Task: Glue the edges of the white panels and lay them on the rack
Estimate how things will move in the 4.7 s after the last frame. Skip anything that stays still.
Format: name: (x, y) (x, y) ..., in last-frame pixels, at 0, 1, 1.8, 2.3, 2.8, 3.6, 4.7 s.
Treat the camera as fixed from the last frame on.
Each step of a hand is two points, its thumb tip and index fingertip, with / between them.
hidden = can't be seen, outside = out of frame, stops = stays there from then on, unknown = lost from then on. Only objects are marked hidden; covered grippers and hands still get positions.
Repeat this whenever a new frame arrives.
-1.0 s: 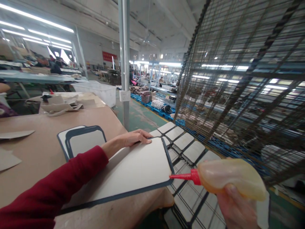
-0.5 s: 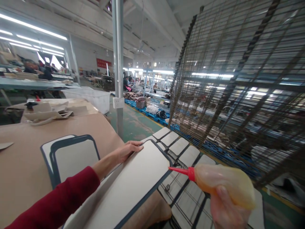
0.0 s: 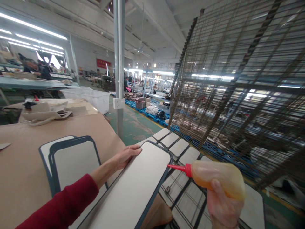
glue squeeze bottle with red nozzle: (213, 177) (197, 171) hidden hidden hidden (200, 186) (207, 192)
white panel with dark border: (132, 190) (126, 191) (128, 192) (132, 189) (135, 184) (136, 174) (138, 161)
left hand: (145, 151)/(143, 151) (140, 149)/(138, 150) (143, 144)/(142, 145) (142, 140)/(144, 142) (142, 137)/(144, 139) (137, 134)/(141, 136) (126, 133)/(129, 133)
right hand: (213, 177)/(221, 171) (196, 170)/(202, 168) unknown

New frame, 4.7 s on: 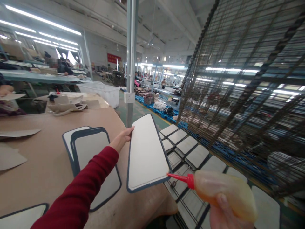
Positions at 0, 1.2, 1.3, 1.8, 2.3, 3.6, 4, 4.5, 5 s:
glue squeeze bottle with red nozzle: (220, 191) (210, 192) (207, 191) (213, 185) (177, 172) hidden (263, 178) (248, 166) (252, 173)
white panel with dark border: (147, 154) hidden hidden (153, 142) (162, 145) (160, 157) (151, 162) (146, 165) (145, 166)
right hand: (215, 193)/(229, 182) (200, 193)/(214, 192) (201, 193)/(217, 190) (217, 184)/(215, 178) (185, 172)/(179, 166) unknown

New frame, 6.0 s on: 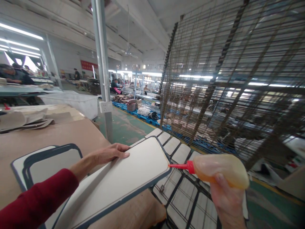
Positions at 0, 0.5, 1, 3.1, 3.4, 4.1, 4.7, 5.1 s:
glue squeeze bottle with red nozzle: (217, 170) (215, 171) (207, 169) hidden (182, 185) (195, 167) (201, 150) (223, 149)
white panel with dark border: (122, 179) (129, 183) (130, 182) (136, 177) (136, 172) (132, 169) (132, 169) (127, 174)
left hand: (130, 156)/(137, 156) (133, 160)/(138, 160) (134, 159)/(140, 159) (136, 150)/(135, 152) (137, 146)/(134, 149) (135, 142)/(132, 145) (132, 150)/(135, 151) (130, 157)/(133, 153)
right hand: (216, 171)/(225, 161) (214, 169)/(221, 165) (205, 168)/(213, 164) unknown

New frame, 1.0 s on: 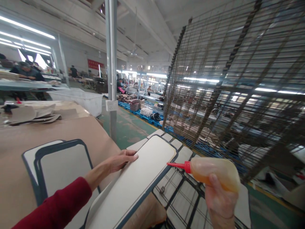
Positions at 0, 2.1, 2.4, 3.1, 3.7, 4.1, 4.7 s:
glue squeeze bottle with red nozzle: (212, 172) hidden (186, 187) (199, 169) (206, 153) (229, 153) (219, 159)
white panel with dark border: (134, 180) (140, 176) (140, 171) (136, 167) (137, 167) (132, 172) (131, 191)
left hand: (139, 158)/(144, 158) (141, 149)/(140, 151) (142, 146)/(139, 148) (140, 141)/(137, 144) (138, 149)/(140, 150) (136, 155)/(138, 152) (133, 175)/(141, 168)

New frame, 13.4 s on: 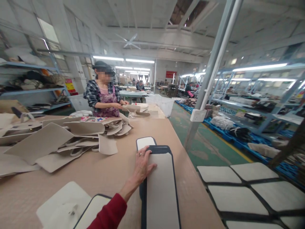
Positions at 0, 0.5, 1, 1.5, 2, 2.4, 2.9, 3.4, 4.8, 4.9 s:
white panel with dark border: (161, 188) (174, 217) outside outside hidden hidden hidden hidden hidden outside
left hand: (152, 163)/(152, 153) (157, 199)/(148, 181) (163, 215)/(156, 201) unknown

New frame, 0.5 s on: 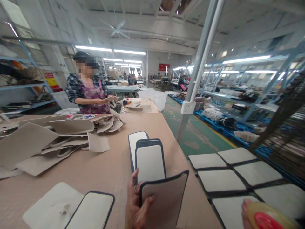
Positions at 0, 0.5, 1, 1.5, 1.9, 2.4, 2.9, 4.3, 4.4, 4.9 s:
white panel with dark border: (163, 204) (161, 216) outside hidden hidden hidden hidden outside outside outside
left hand: (146, 190)/(138, 174) (152, 203)/(147, 191) outside unknown

